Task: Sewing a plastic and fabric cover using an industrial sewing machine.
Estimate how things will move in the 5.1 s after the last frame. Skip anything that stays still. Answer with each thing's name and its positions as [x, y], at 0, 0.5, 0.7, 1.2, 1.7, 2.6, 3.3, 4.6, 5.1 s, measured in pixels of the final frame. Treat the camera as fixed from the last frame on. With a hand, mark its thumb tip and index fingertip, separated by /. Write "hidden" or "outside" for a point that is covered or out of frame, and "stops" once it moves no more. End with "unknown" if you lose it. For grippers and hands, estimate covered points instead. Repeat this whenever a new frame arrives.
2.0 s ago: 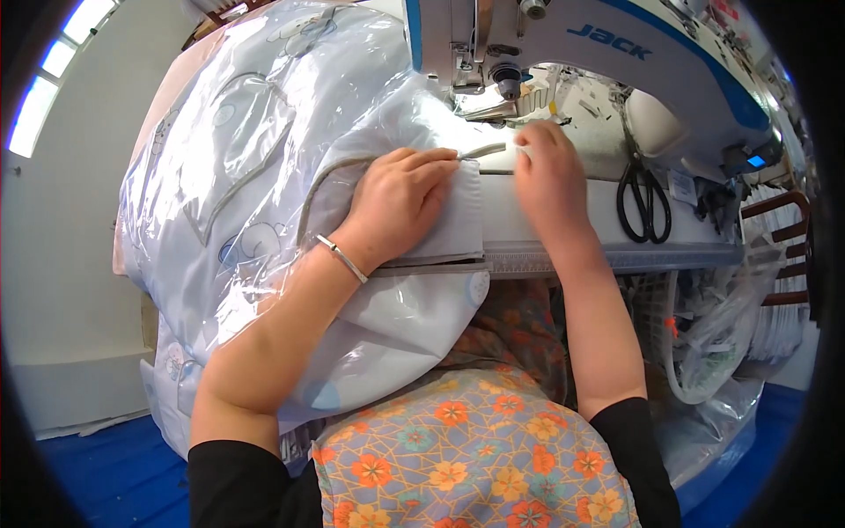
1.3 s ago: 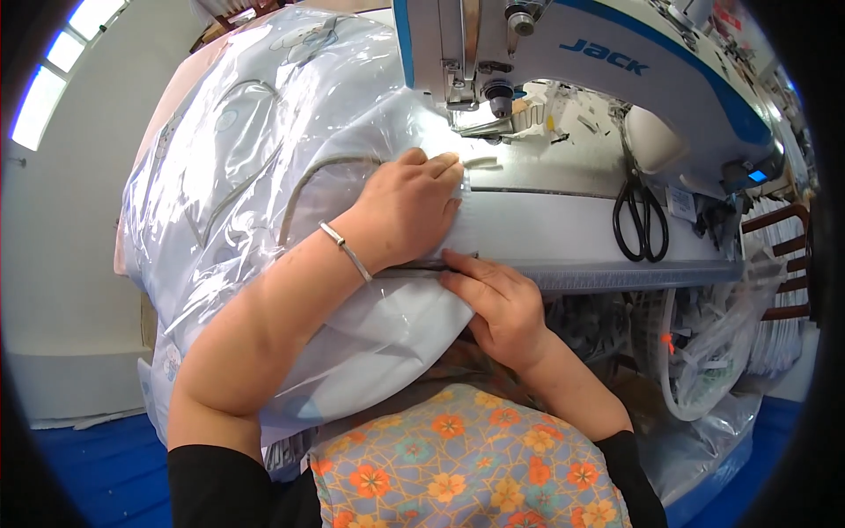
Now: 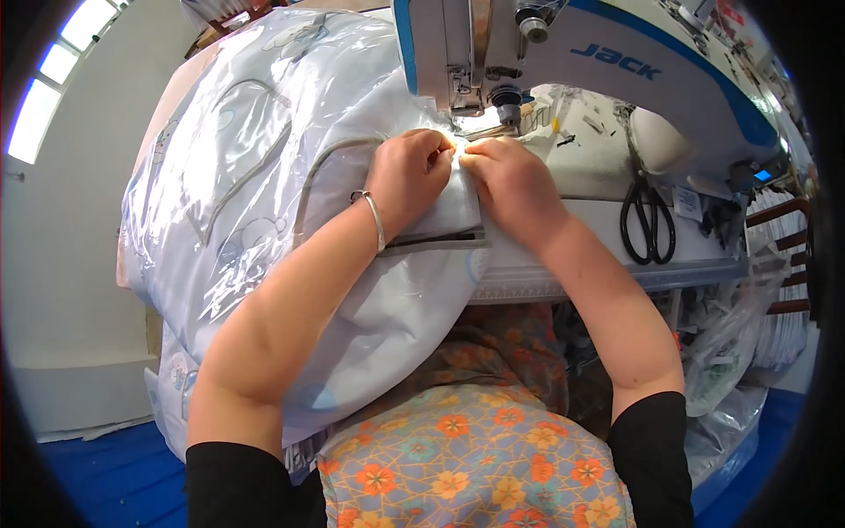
pale blue fabric and clear plastic cover with gray trim: [304, 209] [306, 208] [306, 209] [305, 199] [302, 197] [302, 190] [298, 212] [280, 248] [284, 252]
left hand: [446, 156]/[445, 156] [459, 199]/[461, 167] [461, 201]/[460, 166] [461, 186]/[454, 161] [447, 195]/[453, 171] [449, 199]/[469, 173] [411, 435]/[426, 394] [420, 337]/[446, 349] [443, 269]/[427, 210]
right hand: [477, 171]/[469, 162] [483, 164]/[469, 150] [480, 169]/[465, 154] [482, 165]/[474, 154] [493, 203]/[478, 189] [489, 228]/[464, 203] [448, 345]/[438, 315] [450, 349]/[437, 308] [457, 300]/[438, 275]

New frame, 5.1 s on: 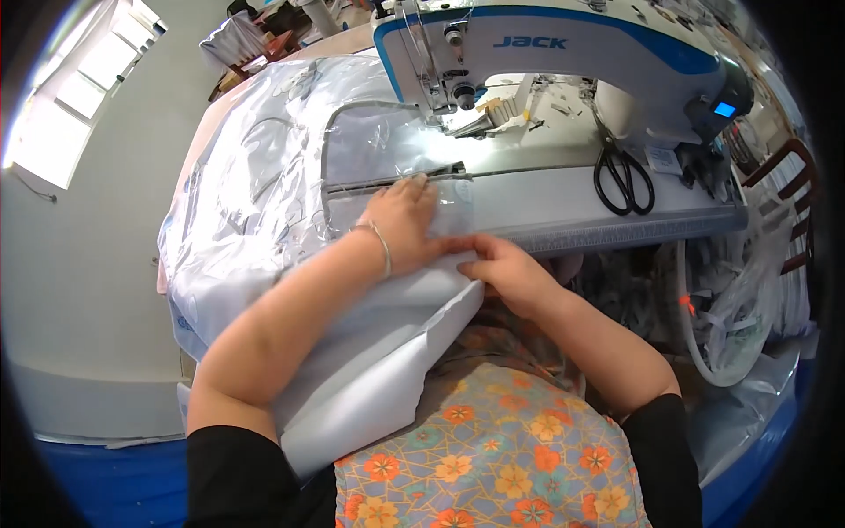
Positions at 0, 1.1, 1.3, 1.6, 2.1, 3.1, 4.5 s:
pale blue fabric and clear plastic cover with gray trim: [317, 231] [316, 201] [317, 198] [321, 189] [303, 184] [322, 174] [423, 149]
left hand: [447, 240]/[431, 195] [447, 215]/[458, 177] [445, 202]/[455, 168] [445, 189]/[450, 174] [445, 179]/[438, 177] [438, 185]/[437, 180] [558, 181]/[579, 141]
right hand: [460, 263]/[445, 247] [470, 246]/[452, 224] [473, 223]/[455, 207] [478, 216]/[457, 198] [472, 207]/[463, 193] [712, 349]/[715, 342] [714, 247]/[711, 256]

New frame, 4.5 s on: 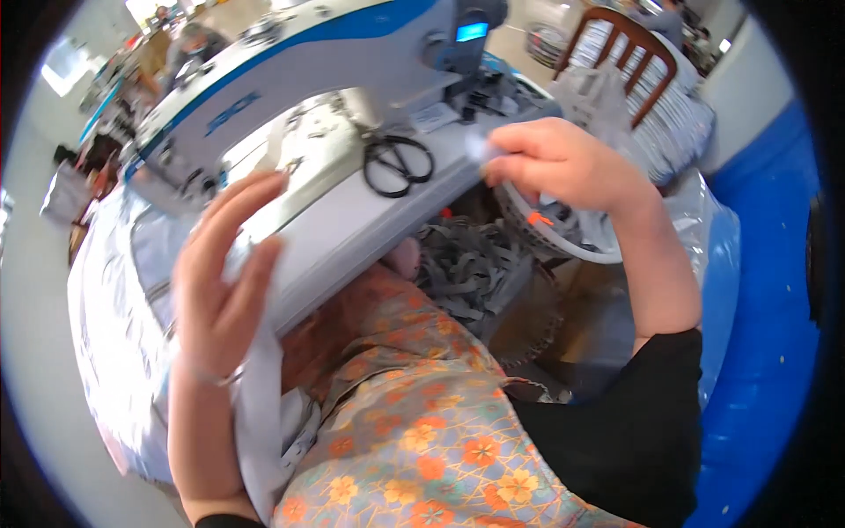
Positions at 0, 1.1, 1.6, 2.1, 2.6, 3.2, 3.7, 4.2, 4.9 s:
pale blue fabric and clear plastic cover with gray trim: [152, 297] [152, 297] [148, 354] [155, 341] [154, 335] [144, 334] [158, 337] stops
clear plastic sheet with white strip: [483, 152] [119, 332] [232, 322] [229, 294] [234, 300] [227, 292] [231, 314] [228, 320] [231, 321]
left hand: [267, 241]/[271, 191] [76, 331]/[77, 315] [254, 344]/[253, 333] [234, 256]/[236, 251] [242, 257]/[238, 252] [234, 253]/[230, 255] [242, 261]/[240, 258] [230, 251]/[227, 244] [230, 240]/[230, 241]
right hand: [497, 170]/[504, 178] [241, 275]/[211, 270] [242, 214]/[238, 222] [284, 296]/[248, 283] [264, 269]/[236, 250] [268, 289]/[251, 273] [231, 230]/[226, 225] [301, 280]/[276, 261] [268, 261]/[258, 256]

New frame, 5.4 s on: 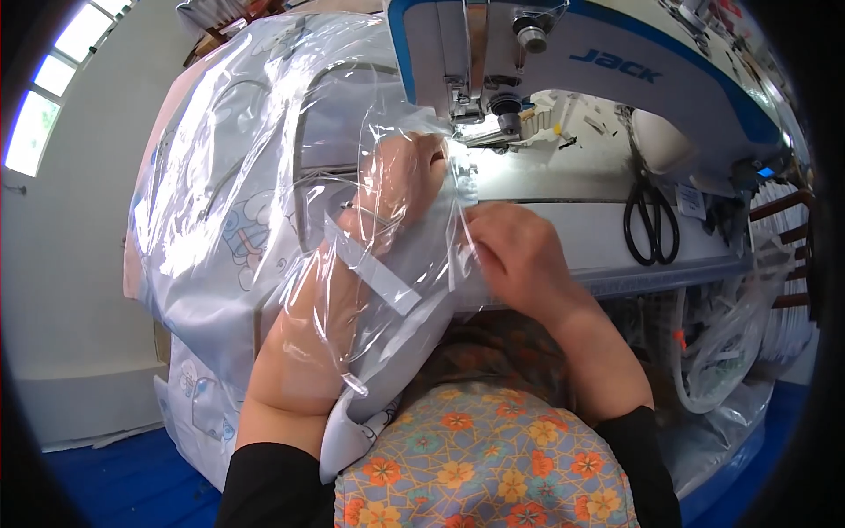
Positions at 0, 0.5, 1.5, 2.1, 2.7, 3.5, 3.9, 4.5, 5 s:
pale blue fabric and clear plastic cover with gray trim: [281, 211] [279, 215] [287, 214] [284, 219] [292, 221] [292, 221] [288, 220] [291, 224] [289, 228]
clear plastic sheet with white strip: [383, 244] [389, 243] [385, 261] [395, 273] [403, 273] [413, 265] [413, 265] [417, 271] [411, 275]
left hand: [440, 159]/[437, 154] [443, 161]/[440, 157] [426, 451]/[466, 410] [433, 188]/[449, 167] [445, 188]/[451, 166] [437, 163]/[434, 160] [446, 177]/[451, 166] [450, 183]/[458, 175] [446, 191]/[460, 169]
right hand: [478, 240]/[469, 221] [478, 188]/[473, 171] [461, 213]/[458, 188] [478, 263]/[467, 236] [492, 204]/[484, 182] [472, 167]/[471, 153] [472, 161]/[471, 154] [479, 164]/[480, 158] [477, 269]/[457, 253]

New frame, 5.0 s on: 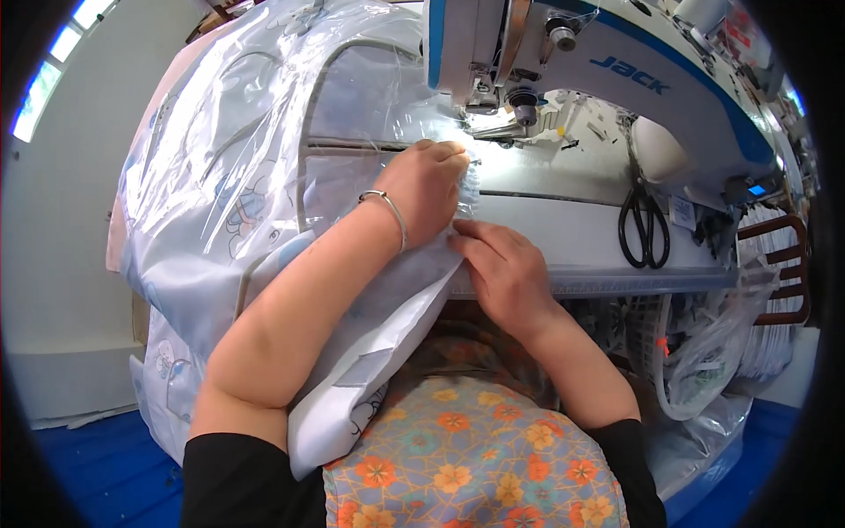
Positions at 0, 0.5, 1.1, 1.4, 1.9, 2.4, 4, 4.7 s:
pale blue fabric and clear plastic cover with gray trim: [291, 201] [289, 197] [289, 199] [291, 197] [292, 192] [292, 179] stops
clear plastic sheet with white strip: [409, 257] [409, 257] [417, 256] [421, 251] [423, 248] [413, 246] [383, 227] [390, 238]
left hand: [450, 178]/[465, 159] [440, 176]/[459, 156] [447, 178]/[467, 153] [447, 176]/[463, 150] [452, 178]/[461, 156] [451, 176]/[458, 158] [430, 177]/[443, 169] [438, 180]/[455, 150]
right hand: [475, 256]/[458, 238] [498, 209]/[494, 183] [502, 154]/[488, 140] [500, 148]/[487, 134] [515, 152]/[505, 134] [519, 122]/[513, 112] [467, 240]/[457, 216] [477, 234]/[470, 222]

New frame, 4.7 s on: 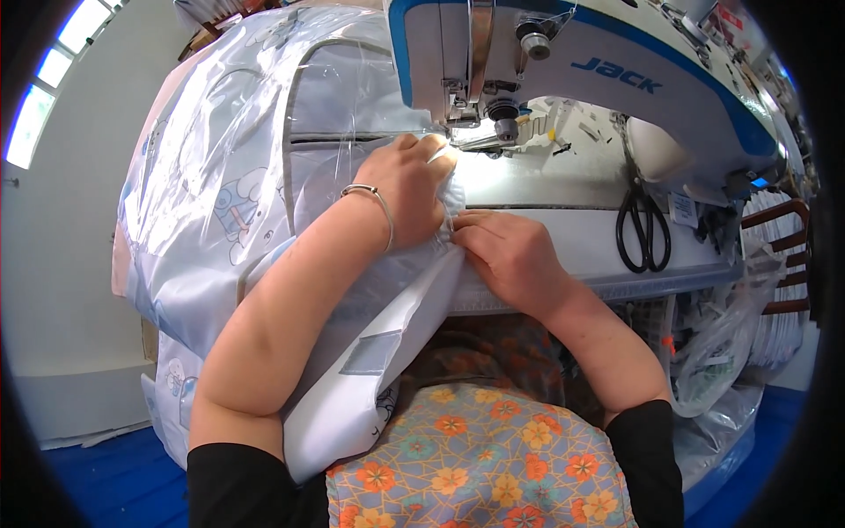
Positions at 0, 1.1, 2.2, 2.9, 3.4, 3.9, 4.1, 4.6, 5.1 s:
pale blue fabric and clear plastic cover with gray trim: [280, 202] [277, 202] [284, 207] [288, 204] [275, 217] [269, 198] [266, 197] [262, 204] [267, 196]
clear plastic sheet with white strip: [383, 257] [354, 195] [439, 187] [421, 179] [396, 211] [392, 216] [389, 214] [338, 193] [341, 182]
left hand: [429, 194]/[446, 162] [431, 212]/[448, 179] [441, 101]/[449, 91] [433, 103]/[448, 83] [392, 143]/[401, 138] [388, 174]/[392, 154] [383, 173]/[388, 154] [417, 207]/[405, 159] [436, 207]/[432, 171]
right hand: [471, 249]/[463, 238] [468, 242]/[458, 231] [498, 209]/[477, 204] [495, 214]/[473, 203] [485, 211]/[463, 201] [481, 219]/[462, 207] [476, 219]/[457, 206] [540, 230]/[527, 200] [781, 143]/[769, 134]

